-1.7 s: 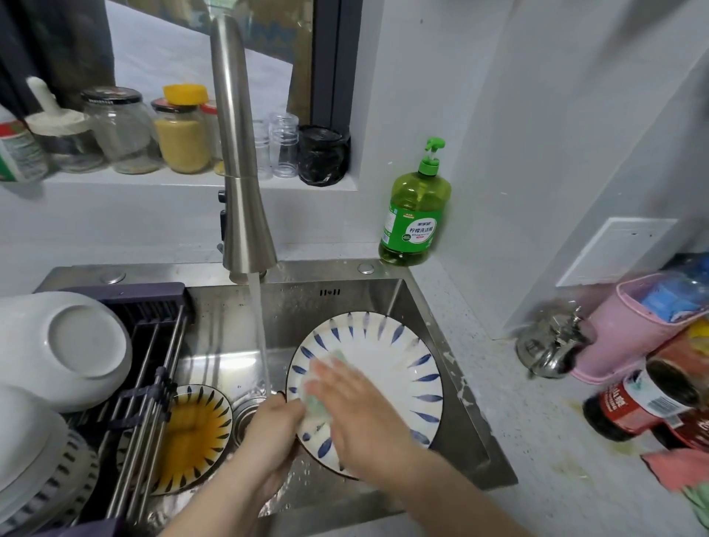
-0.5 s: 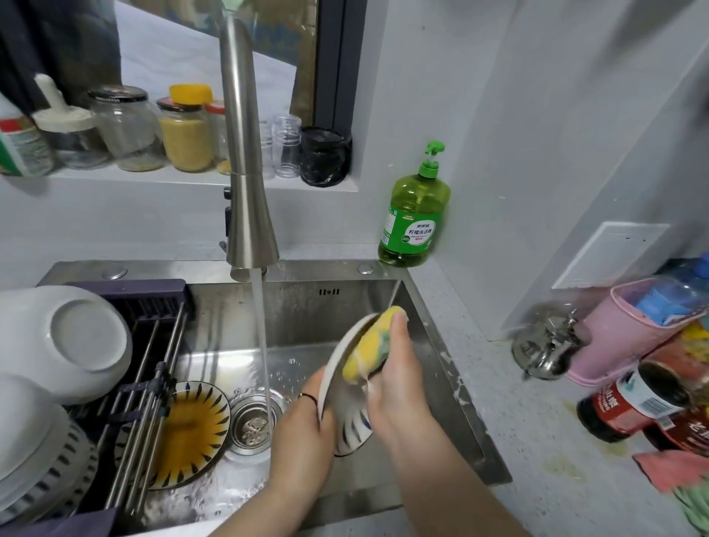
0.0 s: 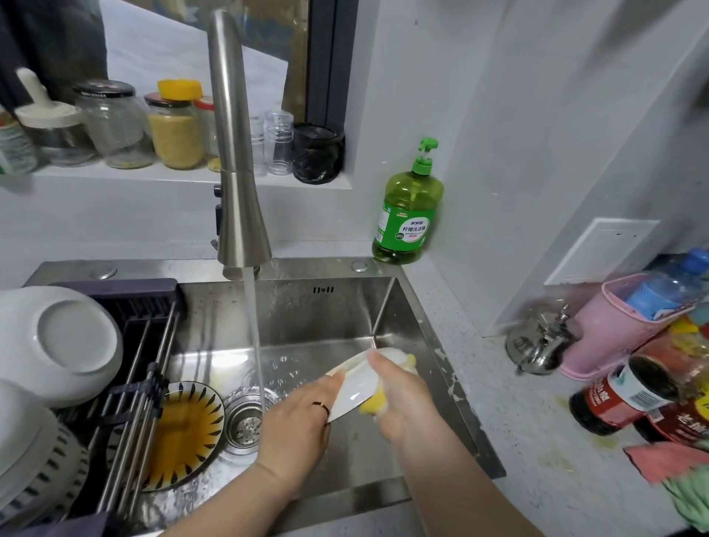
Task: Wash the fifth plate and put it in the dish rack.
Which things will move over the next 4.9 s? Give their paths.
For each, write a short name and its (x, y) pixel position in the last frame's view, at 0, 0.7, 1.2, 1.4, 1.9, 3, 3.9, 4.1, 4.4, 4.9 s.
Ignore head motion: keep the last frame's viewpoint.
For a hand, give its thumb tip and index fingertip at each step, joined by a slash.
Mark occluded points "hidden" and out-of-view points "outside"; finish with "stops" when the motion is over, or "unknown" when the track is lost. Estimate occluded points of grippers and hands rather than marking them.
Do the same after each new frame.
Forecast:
white plate with blue petal rim: (357, 381) (368, 363) (347, 362) (356, 373) (341, 359) (349, 353) (358, 321) (360, 326) (368, 339) (367, 362)
yellow and green sponge: (383, 393) (439, 389) (462, 331) (356, 319) (356, 337) (408, 304) (402, 327) (366, 325) (363, 305) (344, 305)
left hand: (328, 415)/(348, 376) (332, 347)/(345, 344) (319, 358)/(323, 344) (331, 366)/(340, 355) (315, 354)/(322, 344) (346, 386)/(336, 342) (340, 316)/(347, 311) (340, 323)/(350, 315) (344, 336)/(353, 323) (353, 358)/(350, 341)
right hand: (360, 357)/(368, 359) (431, 377)/(399, 334) (454, 331)/(478, 322) (330, 350)/(331, 320) (350, 367)/(333, 345) (403, 300)/(390, 293) (395, 353)/(399, 313) (354, 360)/(345, 325) (360, 342)/(346, 296) (348, 344)/(324, 310)

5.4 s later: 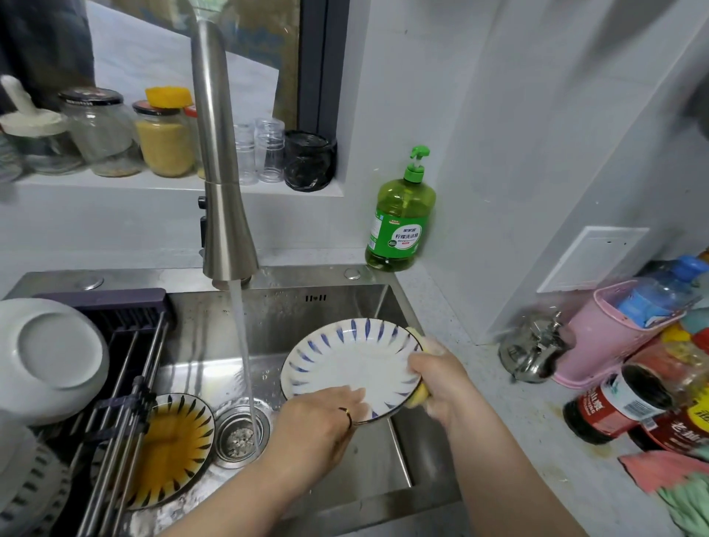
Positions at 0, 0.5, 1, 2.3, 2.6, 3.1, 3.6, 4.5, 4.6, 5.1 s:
white plate with blue petal rim: (352, 369) (370, 395) (360, 399) (334, 395) (335, 405) (334, 408) (266, 354) (254, 363) (254, 375) (249, 375)
yellow and green sponge: (419, 387) (441, 357) (354, 362) (405, 356) (459, 371) (465, 373) stops
left hand: (366, 409)/(368, 418) (296, 365)/(334, 369) (292, 364)/(313, 403) (269, 364)/(293, 399) (273, 371)/(290, 405) (271, 373)/(294, 401) (268, 396)/(280, 391) (238, 423)/(245, 398) (223, 425)/(230, 403) (221, 423)/(227, 410)
right hand: (408, 370)/(394, 345) (421, 382)/(419, 345) (336, 365)/(349, 327) (406, 376)/(403, 342) (475, 369)/(478, 362) (392, 366)/(394, 366) (293, 398)/(274, 394) (271, 409)/(264, 403) (284, 406)/(280, 402) (290, 401)/(282, 400)

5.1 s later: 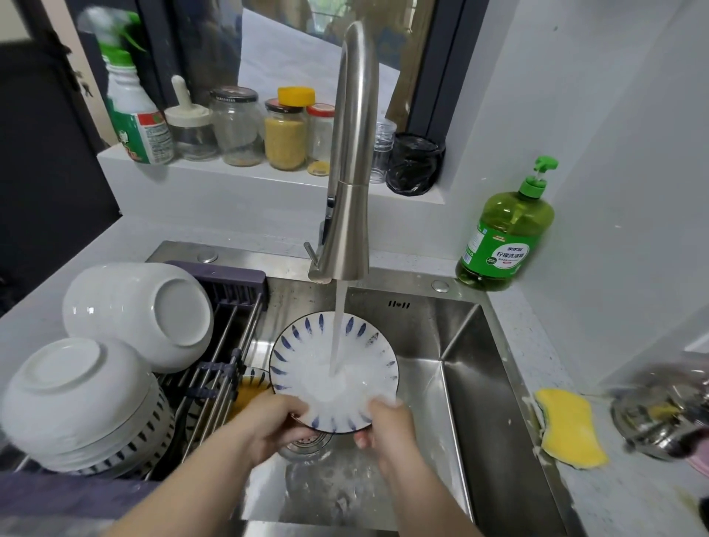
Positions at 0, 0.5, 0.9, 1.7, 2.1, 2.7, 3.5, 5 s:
white plate with blue petal rim: (333, 372) (333, 368) (336, 369) (325, 383) (334, 396) (341, 370) (328, 390) (341, 395)
left hand: (304, 412)/(310, 401) (299, 420)/(308, 404) (304, 402)/(308, 396) (295, 425)/(303, 413) (307, 375)/(325, 405) (331, 384)/(330, 363) (308, 394)/(317, 375) (314, 381)/(312, 370)
right hand: (368, 407)/(362, 405) (358, 402)/(357, 403) (378, 393)/(369, 392) (363, 382)/(383, 355) (353, 411)/(362, 409) (354, 333)/(349, 320) (315, 309)/(305, 313) (394, 338)/(384, 353)

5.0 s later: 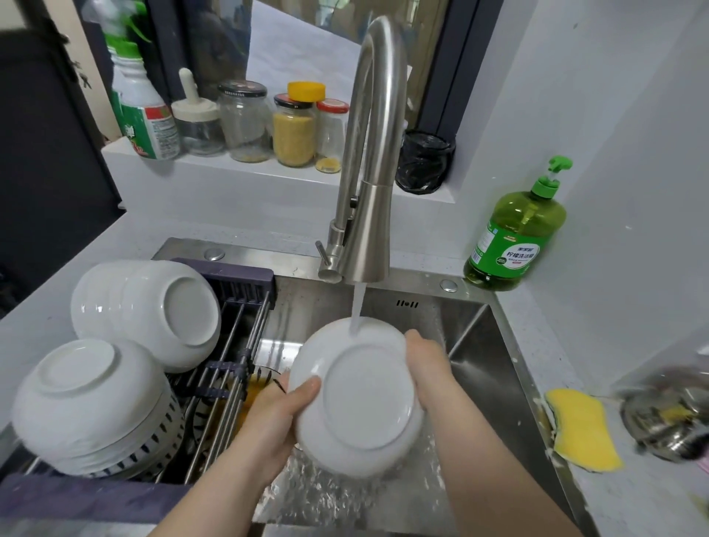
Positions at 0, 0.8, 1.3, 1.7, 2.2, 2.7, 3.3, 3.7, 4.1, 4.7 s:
white plate with blue petal rim: (357, 396) (339, 409) (350, 392) (355, 388) (332, 389) (333, 384) (326, 385) (345, 390) (359, 391) (371, 384)
left hand: (331, 383)/(327, 371) (383, 325)/(390, 328) (304, 328)/(317, 358) (344, 396)/(341, 376) (321, 385)/(320, 372) (310, 369)/(322, 361) (311, 375)/(323, 372) (329, 378)/(340, 380) (341, 371)/(353, 374) (330, 389)/(326, 379)
right hand: (408, 338)/(399, 354) (394, 338)/(379, 354) (411, 344)/(402, 363) (414, 333)/(401, 347) (370, 316)/(359, 319) (350, 335)/(376, 306) (323, 407)/(341, 339) (361, 407)/(377, 364) (343, 489)/(349, 376) (404, 393)/(399, 384)

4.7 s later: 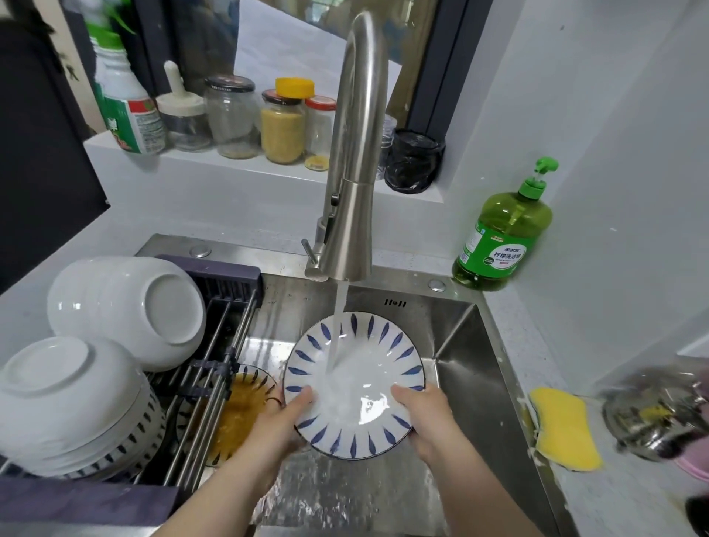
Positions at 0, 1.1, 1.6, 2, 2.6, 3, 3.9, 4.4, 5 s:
white plate with blue petal rim: (354, 384) (323, 351) (320, 371) (319, 374) (335, 402) (334, 399) (348, 407) (418, 379) (413, 401)
left hand: (313, 389)/(309, 378) (294, 401)/(304, 388) (285, 411)/(292, 400) (276, 406)/(284, 389) (287, 391)/(309, 396) (290, 386)/(312, 395) (309, 391)/(327, 398) (368, 374)/(392, 352) (348, 397)/(373, 351)
right hand: (388, 393)/(382, 384) (335, 402)/(327, 415) (358, 391)/(356, 403) (352, 394)/(345, 399) (289, 424)/(278, 379) (318, 415)/(316, 374) (379, 367)/(378, 345) (455, 377)/(447, 372) (448, 393)/(445, 379)

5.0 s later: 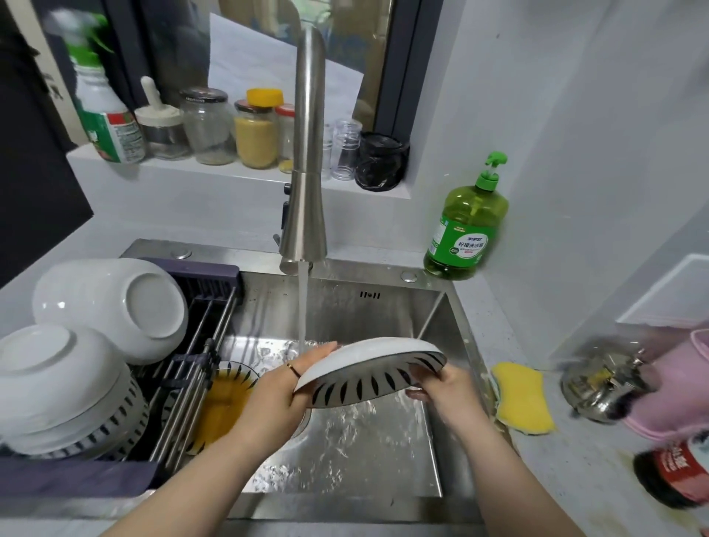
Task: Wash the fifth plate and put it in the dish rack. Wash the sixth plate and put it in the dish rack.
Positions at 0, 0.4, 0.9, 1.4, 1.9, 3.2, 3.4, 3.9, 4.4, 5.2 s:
white plate with blue petal rim: (371, 371) (272, 355) (217, 291) (180, 313) (189, 260) (153, 309) (135, 296) (152, 306) stops
white plate with dark petal rim: (217, 407) (217, 407) (217, 407) (217, 407) (217, 407) (217, 407) (217, 407) (217, 407) (225, 400) (238, 392)
left hand: (311, 370)/(331, 325) (209, 348)/(218, 346) (183, 278)/(173, 266) (199, 244)/(186, 259) (172, 235)/(172, 240) (130, 245)/(125, 236) (166, 265)/(176, 259) (203, 383)/(210, 339) (196, 392)/(211, 345) (205, 382)/(209, 342)
right hand: (408, 366)/(404, 353) (329, 358)/(309, 342) (237, 287)/(239, 260) (180, 275)/(195, 264) (153, 269)/(189, 246) (150, 319)/(163, 296) (190, 358)/(182, 357) (246, 427)/(253, 434) (254, 412)/(236, 418) (280, 378)/(274, 358)

